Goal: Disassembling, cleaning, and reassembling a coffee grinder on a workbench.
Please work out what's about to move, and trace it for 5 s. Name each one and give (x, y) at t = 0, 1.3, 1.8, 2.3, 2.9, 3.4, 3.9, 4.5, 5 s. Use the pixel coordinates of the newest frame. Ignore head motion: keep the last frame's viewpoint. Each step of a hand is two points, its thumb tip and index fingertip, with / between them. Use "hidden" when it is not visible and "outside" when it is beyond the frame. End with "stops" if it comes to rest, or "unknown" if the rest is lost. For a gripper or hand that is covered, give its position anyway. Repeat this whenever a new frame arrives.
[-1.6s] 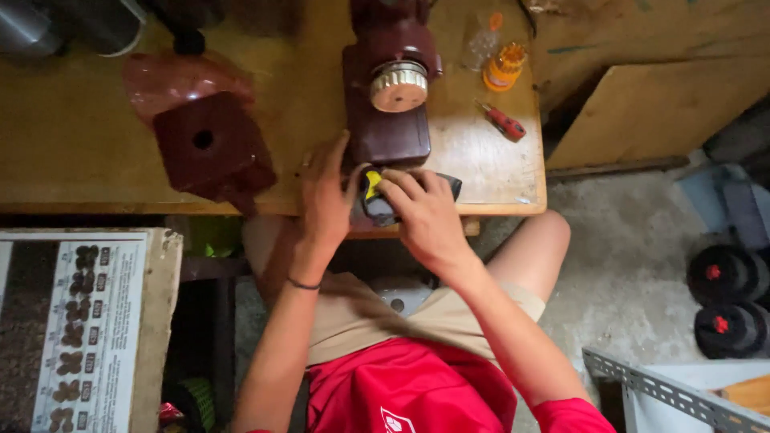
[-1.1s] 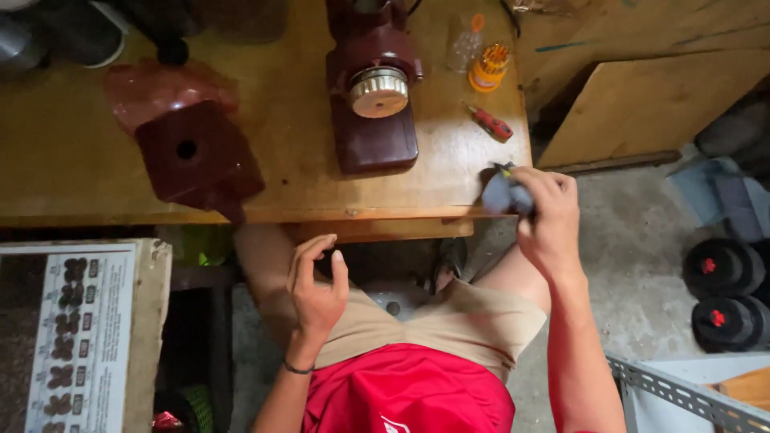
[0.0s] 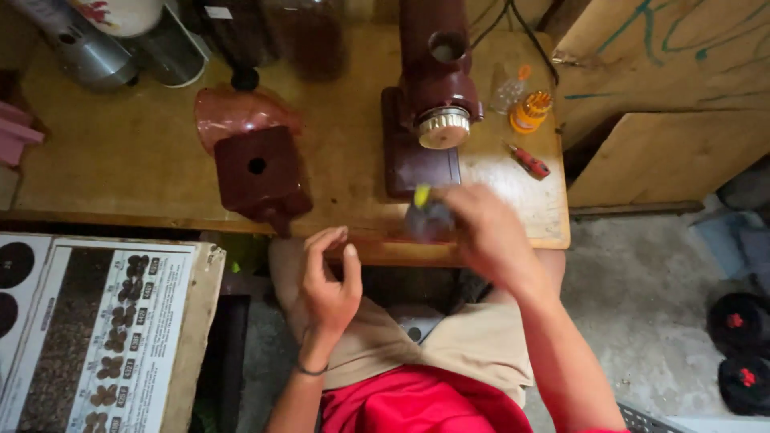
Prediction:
gray and yellow cloth: (428, 216) (480, 167) (528, 187) stops
left hand: (348, 246)/(342, 230) (444, 154)/(423, 115) (388, 129)/(426, 82) (391, 128)/(429, 85) (390, 131)/(428, 88) (394, 133)/(429, 88) (393, 136)/(425, 89) (396, 141)/(429, 90) (417, 169)/(422, 96)
right hand: (456, 218)/(431, 201) (447, 226)/(486, 156) (417, 135)/(466, 115) (421, 124)/(469, 124) (424, 122)/(467, 130) (428, 122)/(464, 137) (424, 123)/(468, 127) (432, 119)/(465, 137) (450, 124)/(468, 154)

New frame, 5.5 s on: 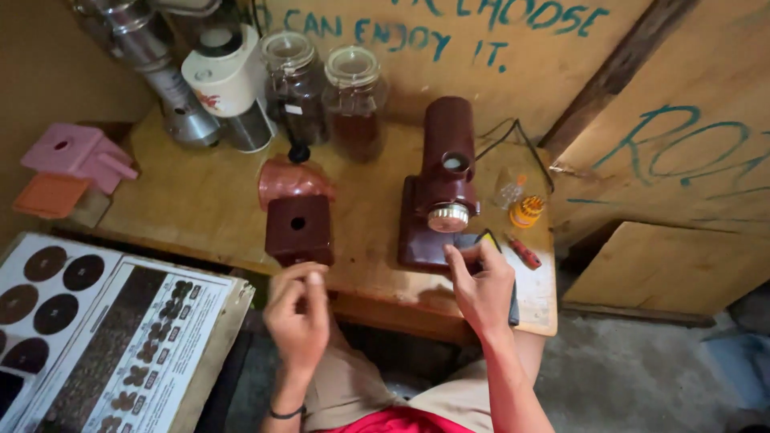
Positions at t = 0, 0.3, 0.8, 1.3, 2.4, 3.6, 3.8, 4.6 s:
gray and yellow cloth: (496, 259) (496, 259) (462, 254) (428, 299) (458, 311) (502, 274) (509, 275) (513, 269)
maroon grounds container with handle: (300, 231) (300, 231) (297, 232) (397, 319) (409, 316) (418, 268) (420, 263) (441, 253)
left hand: (311, 274)/(323, 295) (285, 263)/(250, 250) (339, 253)/(247, 238) (412, 357)/(369, 303) (406, 319)/(359, 301) (449, 306)/(379, 269) (449, 300)/(383, 263) (429, 288)/(409, 250)
right hand: (449, 247)/(463, 270) (442, 262)/(434, 250) (466, 277)/(471, 255) (445, 330)/(438, 296) (465, 309)/(458, 304) (481, 298)/(470, 278) (464, 297)/(464, 265) (447, 281)/(476, 257)

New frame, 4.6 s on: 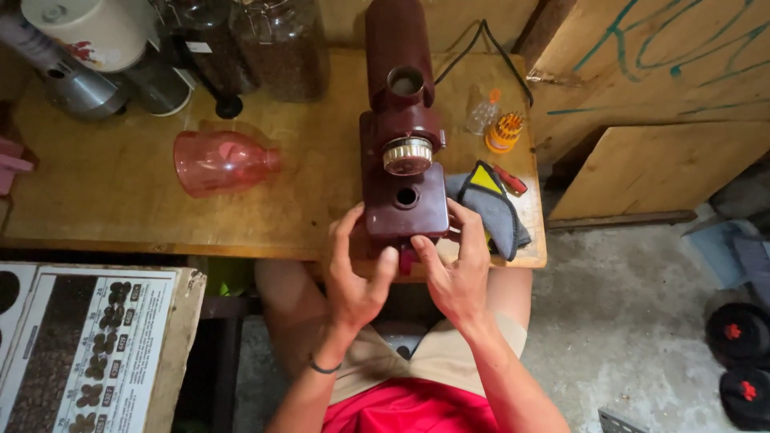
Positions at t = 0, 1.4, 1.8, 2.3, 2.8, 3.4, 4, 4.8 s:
gray and yellow cloth: (490, 208) (486, 201) (506, 207) stops
maroon grounds container with handle: (405, 202) (403, 200) (406, 201) (403, 201) (402, 201) (404, 191) (404, 184) (403, 184)
left hand: (393, 249)/(362, 207) (405, 249)/(362, 174) (400, 253)/(365, 174) (398, 254)/(369, 172) (393, 249)/(362, 168) (387, 226)/(360, 163) (387, 215)/(366, 176) (296, 235)/(293, 248)
right hand: (414, 236)/(445, 200) (497, 197)/(486, 181) (416, 248)/(441, 176) (407, 251)/(435, 153) (417, 244)/(436, 146) (420, 227)/(436, 152) (426, 213)/(436, 189) (378, 262)/(398, 276)

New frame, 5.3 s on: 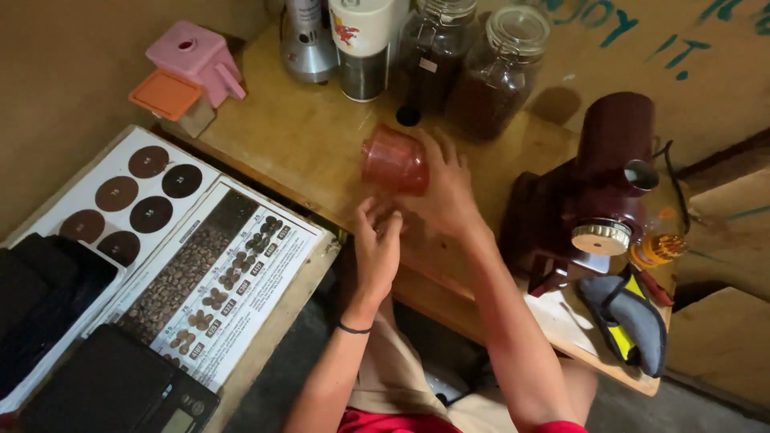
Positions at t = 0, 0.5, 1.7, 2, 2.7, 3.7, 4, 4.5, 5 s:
gray and yellow cloth: (626, 318) (626, 318) (609, 303) (601, 311) (503, 320) (501, 319) (516, 327) (511, 324) (505, 312)
translucent pink bean hopper: (396, 161) (408, 200) (470, 292) (475, 298) (454, 323) (448, 308) (475, 326) (473, 330) (459, 318)
left hand: (399, 210)/(377, 194) (428, 224)/(384, 197) (458, 301)/(522, 272) (477, 289)/(519, 280) (456, 356)/(469, 320) (479, 334)/(484, 305) (483, 354)/(481, 302) (525, 395)/(506, 299) (508, 357)/(495, 305)
right hand: (396, 199)/(419, 129) (402, 237)/(434, 172) (644, 331)/(686, 315) (642, 333)/(655, 323) (550, 357)/(521, 358) (502, 431)/(497, 387) (546, 393)/(541, 373) (531, 406)/(555, 375) (511, 399)/(522, 367)

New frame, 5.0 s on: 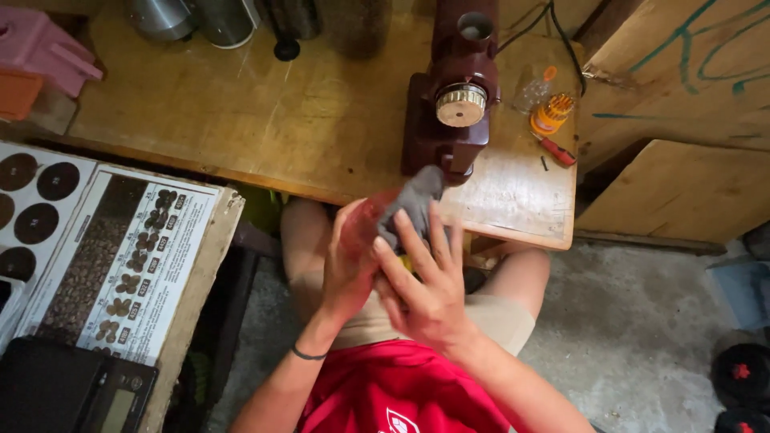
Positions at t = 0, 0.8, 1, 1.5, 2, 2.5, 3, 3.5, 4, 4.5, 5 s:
gray and yellow cloth: (411, 214) (433, 261) (452, 252) (453, 264) (444, 226) (479, 243) (499, 238) (507, 250) (495, 242) (506, 243) (518, 239)
translucent pink bean hopper: (366, 231) (394, 245) (402, 249) (420, 267) (420, 278) (439, 259) (440, 237) (440, 242) (437, 225) (436, 232) (443, 241)
left hand: (379, 241)/(368, 201) (407, 292)/(382, 200) (404, 306)/(394, 202) (435, 323)/(412, 226) (457, 316)/(429, 232) (462, 314)/(430, 216) (462, 305)/(426, 193) (419, 312)/(451, 184) (457, 286)/(406, 194) (459, 279)/(415, 192) (452, 298)/(434, 193)
right hand: (379, 275)/(374, 242) (447, 232)/(429, 193) (447, 220)/(431, 181) (465, 252)/(449, 234) (435, 273)/(420, 265) (495, 235)/(466, 223) (525, 245)/(486, 207) (465, 307)/(474, 192) (438, 271)/(485, 199) (449, 284)/(478, 204) (484, 287)/(476, 202)

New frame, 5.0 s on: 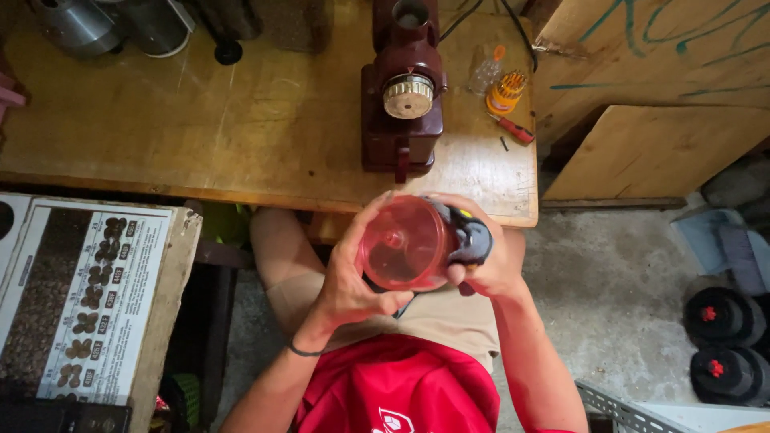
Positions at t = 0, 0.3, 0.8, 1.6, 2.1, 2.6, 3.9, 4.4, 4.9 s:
gray and yellow cloth: (469, 238) (468, 239) (500, 222) (472, 162) stops
translucent pink bean hopper: (403, 243) (402, 244) (365, 215) (366, 184) (434, 33) outside outside stops
left hand: (417, 299)/(388, 195) (420, 305)/(386, 189) (397, 272)/(316, 168) (401, 249)/(338, 113) (384, 106)/outside outside (402, 15)/outside outside outside
right hand: (448, 284)/(434, 198) (456, 276)/(428, 191) (481, 190)/(491, 186) (424, 239)/(423, 153) (420, 145)/(452, 14) outside outside (425, 2)/outside (420, 3)/outside

